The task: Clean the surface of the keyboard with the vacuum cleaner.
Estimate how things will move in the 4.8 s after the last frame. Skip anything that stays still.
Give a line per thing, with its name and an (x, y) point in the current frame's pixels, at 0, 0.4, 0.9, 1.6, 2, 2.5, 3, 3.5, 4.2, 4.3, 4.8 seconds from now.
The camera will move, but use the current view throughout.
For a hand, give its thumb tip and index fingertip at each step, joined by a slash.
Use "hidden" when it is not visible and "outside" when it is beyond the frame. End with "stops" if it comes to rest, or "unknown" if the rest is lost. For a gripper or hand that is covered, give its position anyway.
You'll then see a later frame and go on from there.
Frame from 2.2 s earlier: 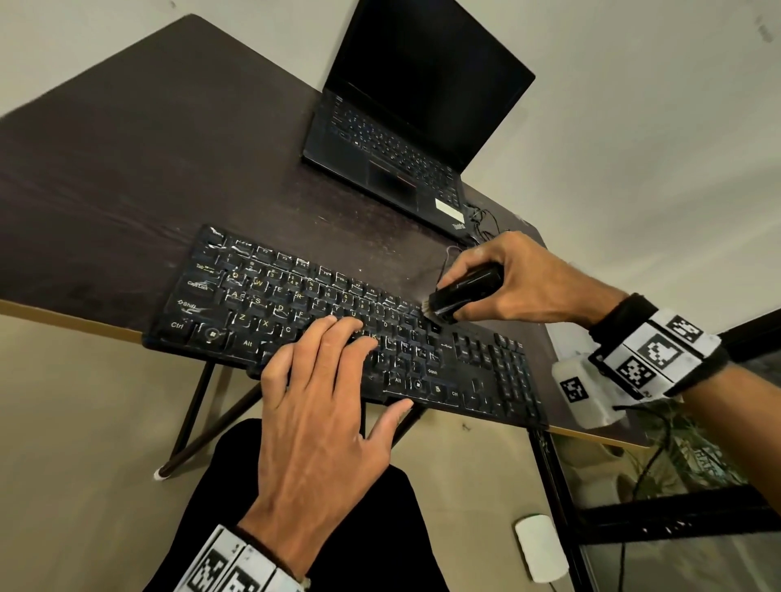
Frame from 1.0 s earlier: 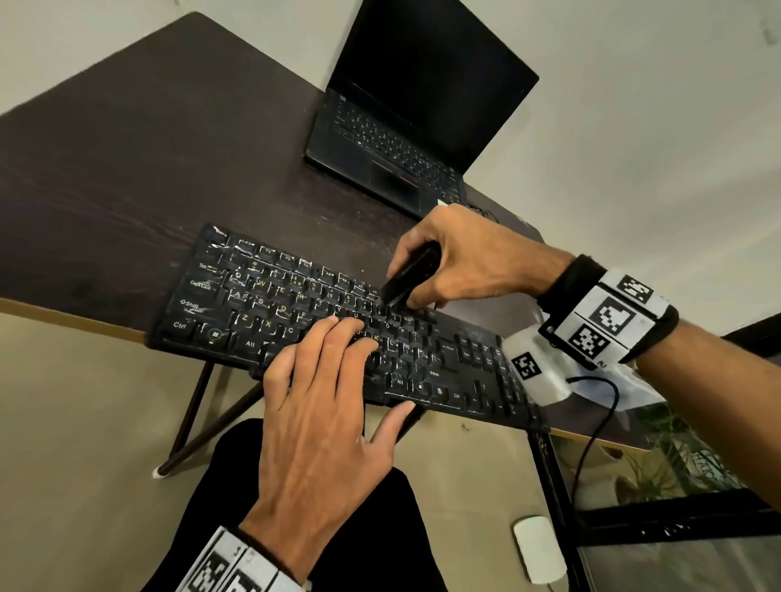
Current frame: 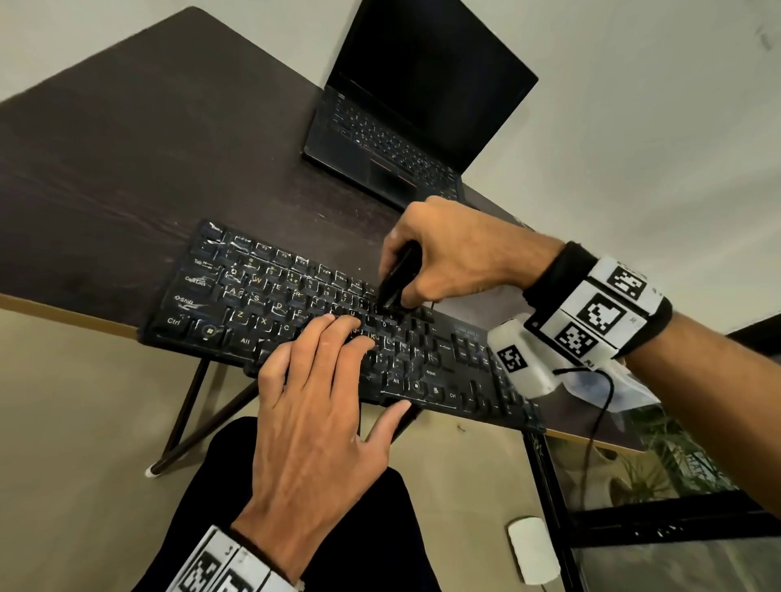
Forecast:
small black handheld vacuum cleaner: (399, 276) (404, 264) (424, 272) (413, 281) (403, 275) (406, 280) (432, 281) (406, 277) (395, 272) (426, 286) (443, 289)
right hand: (402, 295)/(385, 280) (403, 286)/(387, 271) (418, 292)/(405, 276) (410, 301)/(395, 285) (402, 293)/(386, 278) (405, 298)/(389, 282) (428, 301)/(414, 285) (408, 299)/(391, 282) (395, 296)/(378, 277) (428, 306)/(410, 290) (443, 311)/(425, 296)

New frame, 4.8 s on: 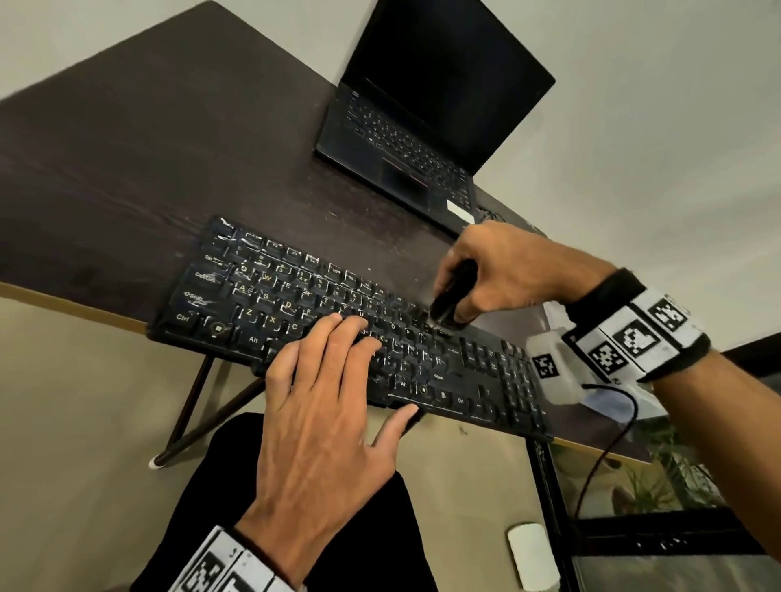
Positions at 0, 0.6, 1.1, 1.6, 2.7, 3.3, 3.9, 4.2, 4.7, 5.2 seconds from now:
small black handheld vacuum cleaner: (454, 292) (464, 299) (468, 312) (435, 300) (474, 316) (475, 333) (491, 335) (485, 326) (490, 333) (483, 334)
right hand: (453, 315)/(435, 298) (456, 325)/(440, 305) (459, 331)/(444, 314) (431, 327)/(414, 306) (463, 341)/(455, 309) (451, 357)/(459, 326) (469, 349)/(480, 328) (459, 338)/(476, 327) (465, 344)/(483, 330) (453, 354)/(465, 323)

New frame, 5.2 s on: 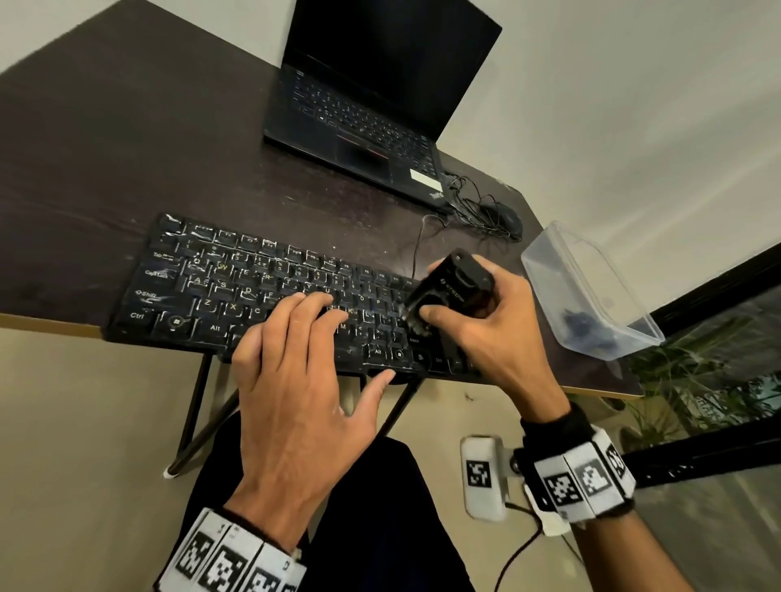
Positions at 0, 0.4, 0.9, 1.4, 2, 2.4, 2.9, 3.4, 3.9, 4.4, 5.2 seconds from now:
small black handheld vacuum cleaner: (449, 290) (441, 296) (445, 291) (441, 296) (434, 283) (418, 293) (410, 294) (395, 288) (402, 297) (432, 313) (448, 342)
right hand: (423, 315)/(430, 282) (422, 325)/(416, 287) (426, 318)/(419, 277) (420, 323)/(416, 285) (412, 311)/(410, 279) (397, 320)/(393, 287) (394, 318)/(391, 290) (376, 312)/(375, 287) (384, 322)/(378, 292) (410, 340)/(405, 305) (422, 366)/(423, 327)

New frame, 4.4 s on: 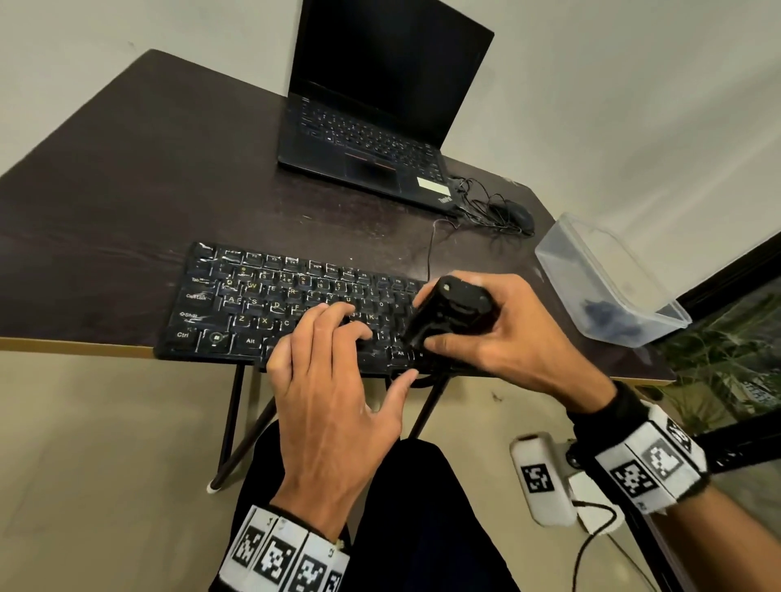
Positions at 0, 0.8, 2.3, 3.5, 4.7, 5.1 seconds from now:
small black handheld vacuum cleaner: (449, 312) (467, 338) (451, 315) (419, 314) (456, 311) (472, 319)
left hand: (412, 382)/(365, 339) (412, 383)/(363, 340) (394, 376)/(329, 319) (397, 373)/(340, 374) stops
right hand: (430, 340)/(423, 307) (444, 363)/(442, 326) (433, 337)/(429, 306) (408, 339)/(410, 308) (437, 337)/(443, 306) (456, 342)/(458, 313)

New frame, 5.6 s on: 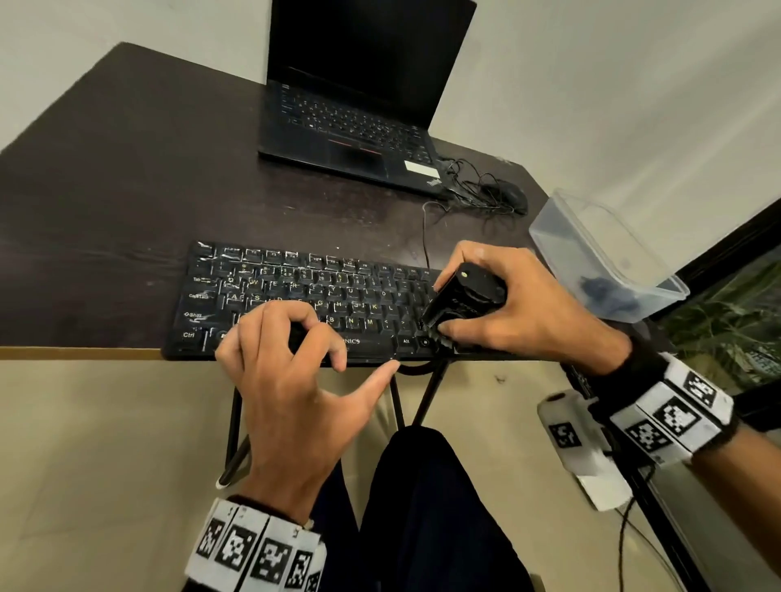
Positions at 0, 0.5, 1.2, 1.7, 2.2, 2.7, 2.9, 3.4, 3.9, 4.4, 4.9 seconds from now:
small black handheld vacuum cleaner: (464, 300) (412, 308) (391, 268) (385, 267) (377, 266) (379, 248) (381, 247) (385, 245) (380, 246) (373, 239) (366, 224)
right hand: (446, 328)/(444, 296) (402, 334)/(393, 302) (376, 297)/(375, 264) (374, 296)/(371, 266) (366, 294)/(362, 264) (367, 276)/(369, 247) (369, 274)/(371, 245) (369, 275)/(372, 245) (370, 271)/(369, 243) (363, 267)/(360, 236) (358, 252)/(354, 225)

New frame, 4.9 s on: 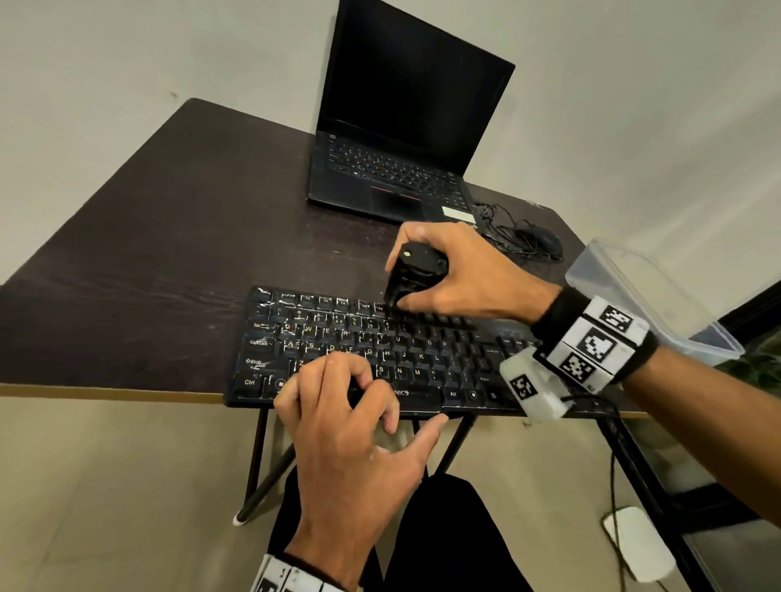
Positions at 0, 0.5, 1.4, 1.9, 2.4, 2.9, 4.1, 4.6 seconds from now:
small black handheld vacuum cleaner: (415, 275) (418, 277) (393, 279) (395, 282) (393, 277) (385, 268) (364, 261) (371, 262)
right hand: (405, 302)/(403, 276) (408, 306)/(408, 277) (384, 307)/(384, 277) (387, 309)/(385, 281) (384, 305)/(380, 275) (373, 301)/(373, 270) (354, 291)/(356, 262) (360, 293)/(359, 264)

